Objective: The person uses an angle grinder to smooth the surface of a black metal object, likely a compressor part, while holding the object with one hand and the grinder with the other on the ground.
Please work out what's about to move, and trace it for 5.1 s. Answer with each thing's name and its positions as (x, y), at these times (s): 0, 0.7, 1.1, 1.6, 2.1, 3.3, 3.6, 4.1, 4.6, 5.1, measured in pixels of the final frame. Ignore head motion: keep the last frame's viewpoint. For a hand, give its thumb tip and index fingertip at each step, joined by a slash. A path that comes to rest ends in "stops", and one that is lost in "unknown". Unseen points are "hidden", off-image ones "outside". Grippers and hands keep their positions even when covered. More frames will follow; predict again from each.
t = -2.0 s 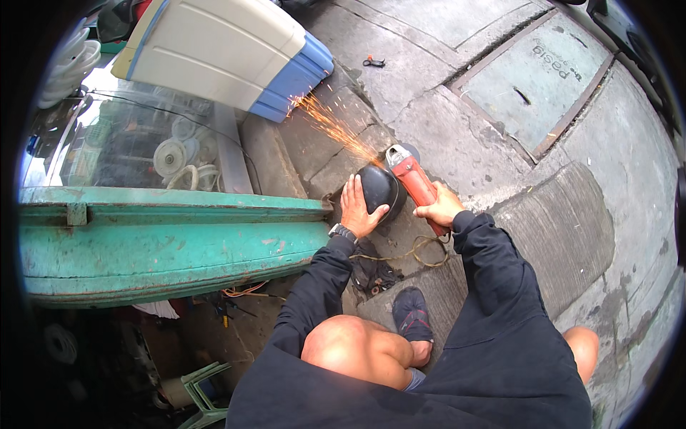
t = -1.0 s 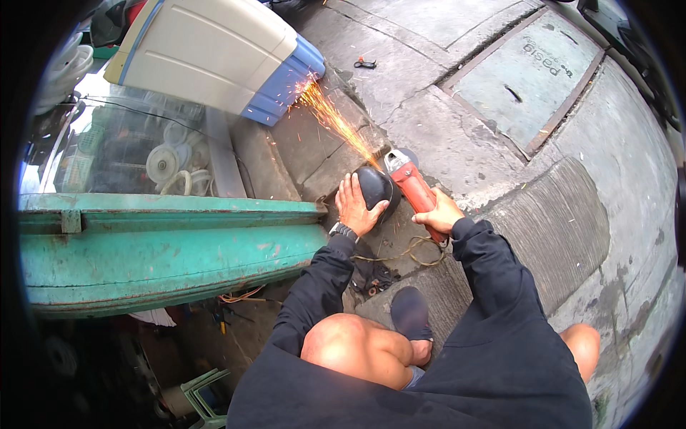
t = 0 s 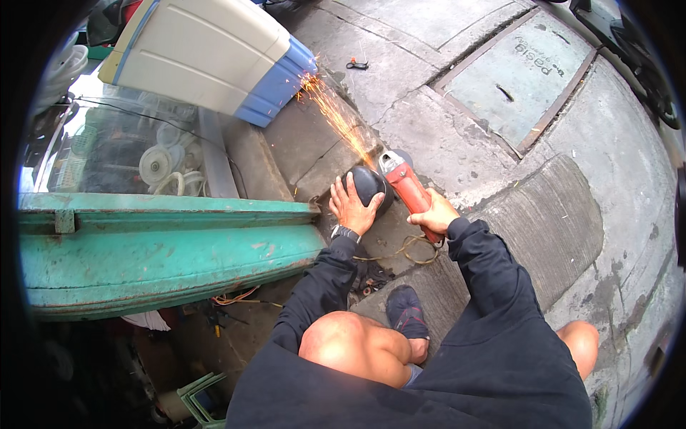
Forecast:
red angle grinder: (409, 189) (408, 183) (409, 185) (422, 175) (429, 186) (422, 202) (419, 195) (418, 190) stops
left hand: (383, 194)/(349, 172) (381, 198)/(352, 172) (378, 180)/(340, 176) (383, 186)/(347, 169) (388, 208)/(366, 171) (391, 197)/(358, 174) stops
right hand: (411, 219)/(427, 192) (408, 213)/(423, 186) (407, 215)/(421, 188) (419, 203)/(429, 184) (424, 216)/(438, 195) (416, 232)/(433, 207) (418, 225)/(432, 201) (416, 221)/(429, 196) stops

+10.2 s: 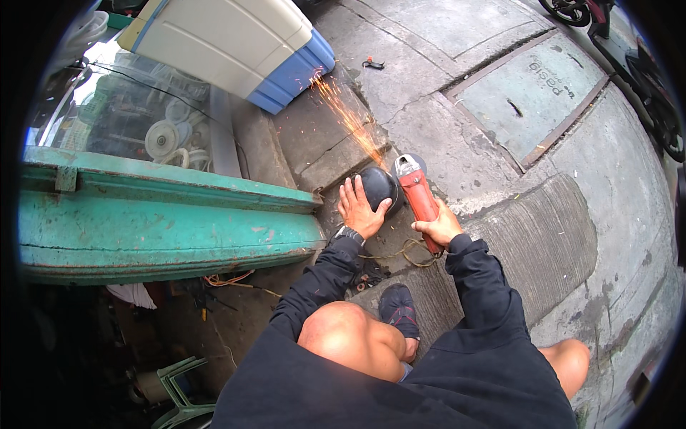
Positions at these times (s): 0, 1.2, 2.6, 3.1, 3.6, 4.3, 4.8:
right hand: (414, 224)/(431, 201) (412, 217)/(425, 194) (414, 219)/(426, 197) (414, 223)/(430, 198) (411, 222)/(426, 197) (411, 212)/(421, 191) (411, 218)/(427, 193)

